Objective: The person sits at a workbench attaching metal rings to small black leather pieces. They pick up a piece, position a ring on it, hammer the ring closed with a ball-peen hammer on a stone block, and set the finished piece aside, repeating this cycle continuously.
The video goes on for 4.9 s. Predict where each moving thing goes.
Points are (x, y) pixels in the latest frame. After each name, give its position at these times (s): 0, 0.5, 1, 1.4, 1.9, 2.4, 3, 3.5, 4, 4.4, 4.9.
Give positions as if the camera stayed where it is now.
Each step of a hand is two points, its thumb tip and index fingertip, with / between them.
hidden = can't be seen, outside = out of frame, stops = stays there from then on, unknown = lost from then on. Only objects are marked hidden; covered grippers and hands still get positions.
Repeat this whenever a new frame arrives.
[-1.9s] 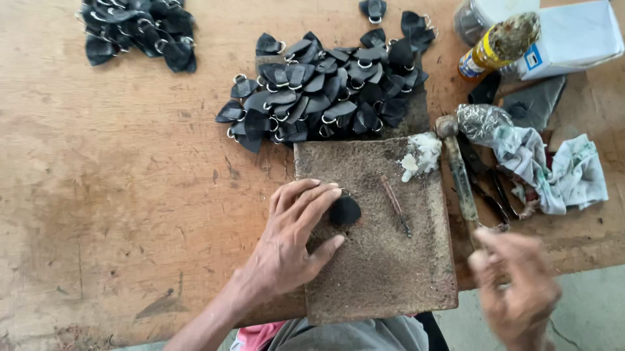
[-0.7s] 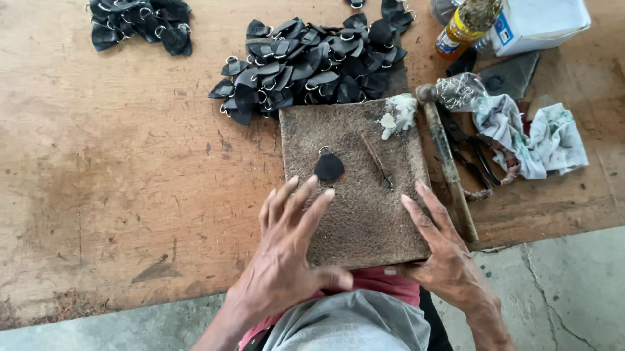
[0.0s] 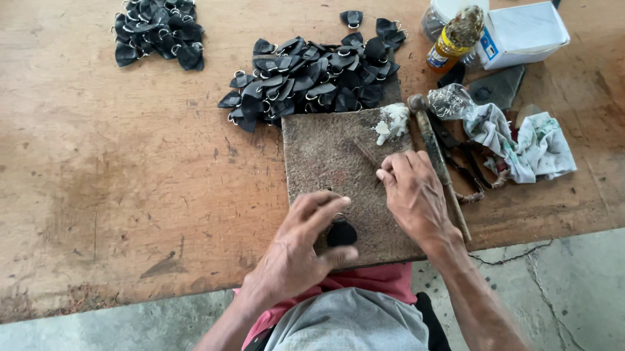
ball-peen hammer: (435, 154) (435, 154) (439, 146) (523, 133) (471, 244) (471, 250) (619, 246) (440, 228) (512, 250) (530, 254) outside
thin metal punch: (369, 158) (317, 191) (317, 224) (312, 225) (313, 231) (319, 238) (331, 246) (332, 231) (338, 223) (345, 232) (357, 234)
left hand: (354, 256)/(346, 200) (334, 194)/(338, 186) (339, 225)/(338, 216) (339, 227)/(340, 215) (339, 231)/(335, 223) (335, 230)/(342, 224) (334, 227)/(345, 222) (334, 212)/(335, 223) (359, 215)/(356, 213) (367, 217)/(358, 213) (367, 218)/(363, 213)
right hand: (377, 175)/(387, 169) (370, 199)/(371, 182) (426, 142)/(440, 147) (502, 133)/(508, 133) (471, 258)/(461, 235) (467, 261)/(461, 231) (554, 256)/(536, 238) (435, 246)/(422, 220) (497, 256)/(487, 224) (514, 260)/(507, 227) outside

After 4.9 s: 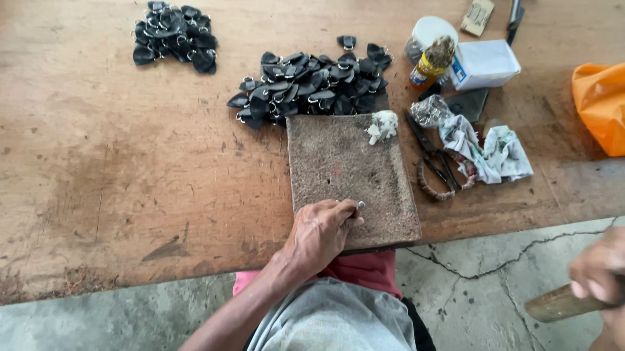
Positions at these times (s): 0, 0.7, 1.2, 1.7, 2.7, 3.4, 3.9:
ball-peen hammer: (596, 292) (401, 170) (386, 167) stops
thin metal punch: (358, 210) (314, 191) (290, 205) (287, 209) (301, 226) (327, 187) (326, 191)
black leather piece with ring: (343, 220) (343, 220) (338, 207) (336, 221) (347, 222) (340, 207) (340, 217)
left hand: (359, 217)/(355, 213) (328, 206)/(322, 208) (304, 211)/(304, 208) (296, 210)/(296, 213) (314, 227)/(312, 226) (337, 201)/(333, 193) (336, 205)/(332, 199)
right hand: (595, 249)/(591, 213) (369, 165)/(367, 135) (347, 222)/(331, 200) (356, 248)/(353, 235) (357, 253)/(350, 236) (349, 244)/(342, 221) (349, 246)/(342, 230)

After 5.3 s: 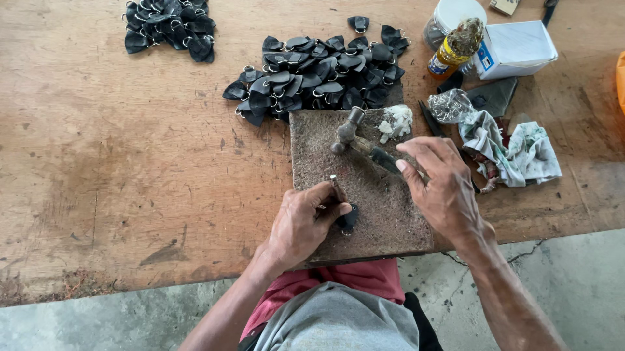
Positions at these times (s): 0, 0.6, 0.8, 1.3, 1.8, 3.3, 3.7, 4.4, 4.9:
ball-peen hammer: (393, 164) (412, 153) (507, 167) (614, 190) (461, 204) (422, 193) (435, 179) stops
thin metal punch: (338, 188) (353, 205) (358, 203) (361, 202) (359, 202) (345, 198) (304, 180) (312, 196) (243, 155)
black leather piece with ring: (348, 217) (348, 217) (348, 217) hidden hidden hidden (343, 211) (321, 209) (240, 194)
left hand: (348, 206)/(339, 203) (352, 215)/(345, 213) (355, 214)/(352, 207) (352, 213)/(356, 204) (352, 213)/(353, 207) (347, 207)/(341, 203) (314, 184)/(310, 182) (332, 206)/(316, 199) (264, 171)/(237, 152)
right hand: (398, 165)/(398, 150) (389, 146)/(388, 150) (494, 157)/(473, 135) (558, 198)/(528, 191) (433, 204)/(434, 193) (392, 186)/(392, 156) (357, 247)/(351, 228) (356, 244)/(344, 228) (310, 176)/(289, 108)

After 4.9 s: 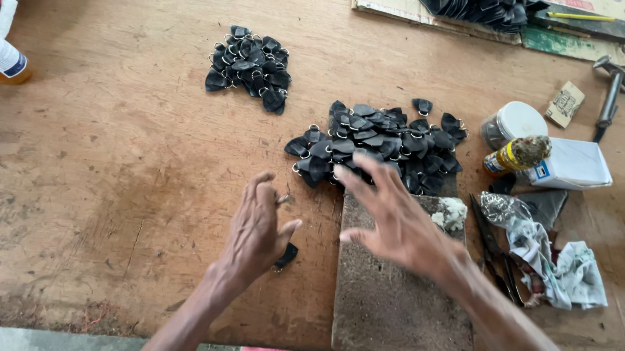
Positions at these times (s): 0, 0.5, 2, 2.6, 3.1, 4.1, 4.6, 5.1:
ball-peen hammer: (531, 327) (531, 327) (531, 327) (531, 327) (531, 327) outside outside outside
thin metal punch: (281, 200) (324, 144) (343, 240) (330, 265) (349, 268) (379, 265) (378, 266) (385, 266)
black leather piece with ring: hidden hidden (371, 271) (365, 287) (393, 292) stops
bunch of black leather pieces: (320, 161) (330, 160) (383, 204) stops
left hand: (297, 220)/(277, 197) (323, 177)/(317, 144) (358, 272)/(344, 251) (343, 285)/(338, 273) (356, 283)/(362, 276) (378, 279)/(377, 274) (372, 277)/(376, 273) (361, 272)/(381, 269)
right hand: (344, 238)/(340, 169) (338, 186)/(336, 154) (426, 293)/(438, 255) (351, 300)/(352, 260) (433, 265)/(436, 228) (527, 341)/(509, 322) (484, 331)/(477, 316) outside

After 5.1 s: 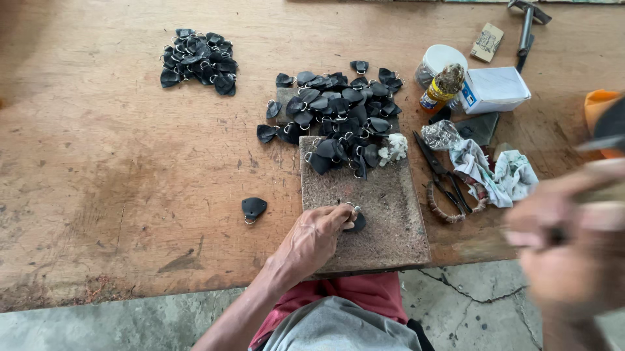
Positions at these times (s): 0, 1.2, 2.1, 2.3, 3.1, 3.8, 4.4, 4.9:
ball-peen hammer: (607, 185) (484, 231) (423, 197) (412, 193) (411, 198) (411, 198) (411, 198) (419, 195)
thin metal punch: (354, 213) (360, 203) (329, 193) (318, 217) (316, 217) (338, 201) (341, 204) (353, 213)
black leather piece with ring: (357, 222) (357, 222) (357, 222) (357, 222) (352, 241) (350, 226) (350, 231) (350, 231)
left hand: (335, 223)/(351, 215) (366, 215)/(358, 214) (343, 203)/(331, 205) (333, 228)/(325, 229) (330, 228)/(335, 226) (348, 218)/(342, 214) (347, 218)/(343, 215) (345, 226)/(347, 220)
right hand: (565, 196)/(525, 215) (470, 240)/(462, 225) (387, 191)/(383, 161) (383, 193)/(359, 174) (359, 261)/(365, 235) (352, 265)/(349, 246) (401, 200)/(407, 182) (405, 197)/(411, 199)

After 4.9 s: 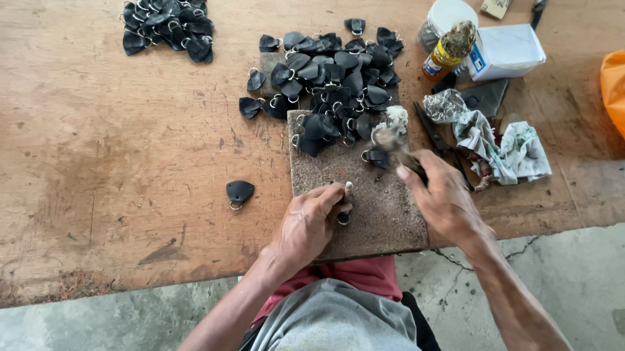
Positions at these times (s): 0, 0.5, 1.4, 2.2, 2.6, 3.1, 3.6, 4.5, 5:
ball-peen hammer: (418, 171) (422, 205) (425, 186) (412, 207) (429, 205) (420, 210) (402, 223) (398, 228) (412, 216)
thin metal punch: (348, 192) (351, 196) (313, 186) (349, 197) (311, 167) (345, 221) (248, 178) (388, 82) (400, 152)
black leather piece with ring: (344, 214) (344, 214) (332, 190) (343, 206) (343, 206) (344, 200) hidden hidden (243, 207)
left hand: (340, 205)/(341, 200) (342, 204)/(351, 193) (306, 178)/(315, 175) (346, 203)/(350, 197) (320, 171)/(318, 172) (338, 227)/(335, 210) (262, 184)/(263, 177) (378, 104)/(386, 97) (388, 147)/(385, 157)
right hand: (403, 172)/(409, 174) (422, 216)/(414, 201) (412, 196)/(417, 183) (407, 225)/(400, 215) (404, 210)/(405, 172) (397, 215)/(391, 181) (377, 232)/(369, 203) (364, 241)/(366, 207) (375, 230)/(371, 205)

